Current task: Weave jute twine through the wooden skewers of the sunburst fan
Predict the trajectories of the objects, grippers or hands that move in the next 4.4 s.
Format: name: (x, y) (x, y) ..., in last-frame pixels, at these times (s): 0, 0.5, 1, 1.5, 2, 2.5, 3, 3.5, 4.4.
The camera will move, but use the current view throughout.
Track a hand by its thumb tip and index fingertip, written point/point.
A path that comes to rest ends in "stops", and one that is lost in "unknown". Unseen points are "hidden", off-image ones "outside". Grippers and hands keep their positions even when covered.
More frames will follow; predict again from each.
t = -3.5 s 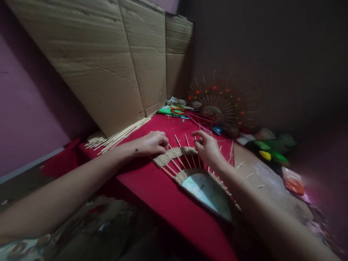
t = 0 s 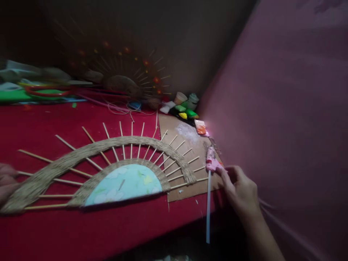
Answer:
pink hot glue gun: (213, 162) (186, 163) (145, 163) (75, 163) (70, 166) (68, 169) (70, 168) (81, 160) (85, 158)

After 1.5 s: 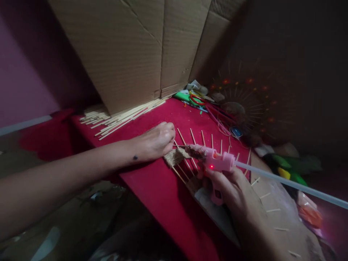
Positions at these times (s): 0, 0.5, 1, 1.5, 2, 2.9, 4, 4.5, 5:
pink hot glue gun: (216, 161) (213, 161) (213, 162) (214, 163) (220, 161) (223, 162) (257, 190) (271, 196) (273, 193)
loose strand of jute twine: (223, 129) (223, 129) (223, 129) (223, 129) (223, 129) (223, 129) (223, 129) (227, 131) (245, 129)
left hand: (174, 142)/(169, 145) (174, 142)/(170, 146) (175, 143)/(170, 146) (175, 143)/(170, 146) (175, 144)/(172, 148) (172, 145)/(171, 151) (199, 124)/(196, 125) (231, 129)/(231, 129) (252, 130)/(246, 129)
right hand: (206, 168)/(204, 179) (203, 168)/(204, 180) (202, 170)/(206, 180) (203, 170)/(204, 180) (208, 168)/(206, 178) (211, 168)/(208, 178) (248, 197)/(234, 193) (270, 200)/(243, 195) (274, 198)/(250, 185)

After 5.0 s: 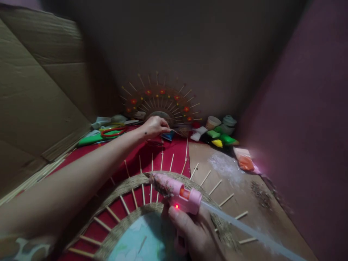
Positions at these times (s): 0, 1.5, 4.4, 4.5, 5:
pink hot glue gun: (179, 194) (184, 197) (159, 207) (142, 208) (96, 217)
loose strand of jute twine: (170, 132) (161, 149) (128, 164) (128, 164) (121, 168)
left hand: (170, 131)/(168, 133) (156, 153)/(156, 152) (72, 221)/(82, 218) stops
right hand: (171, 207)/(162, 201) (173, 208)/(168, 219) (150, 227)/(150, 234) (129, 231)/(136, 248) (81, 240)/(87, 244)

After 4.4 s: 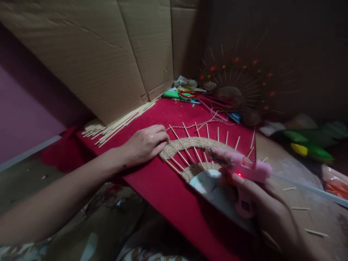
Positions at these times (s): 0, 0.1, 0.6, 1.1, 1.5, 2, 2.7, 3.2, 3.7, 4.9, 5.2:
pink hot glue gun: (244, 167) (233, 159) (200, 146) (198, 146) (198, 146) (198, 147) (198, 148) (200, 149) (201, 149) (197, 149) (198, 149)
loose strand of jute twine: (207, 122) (206, 122) (201, 123) (199, 122) stops
right hand: (234, 176)/(224, 181) (222, 169)/(216, 183) (191, 154)/(187, 159) (190, 154)/(185, 155) (189, 153)/(183, 150) (188, 153)/(180, 143) (187, 161)/(183, 159) (191, 157)/(185, 160) (192, 158)/(184, 155) (188, 165)/(182, 167) (190, 165)/(181, 163)

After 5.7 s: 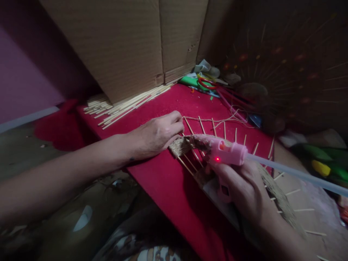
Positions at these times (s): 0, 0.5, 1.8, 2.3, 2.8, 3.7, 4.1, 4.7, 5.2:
right hand: (209, 166)/(201, 162) (214, 160)/(208, 163) unknown

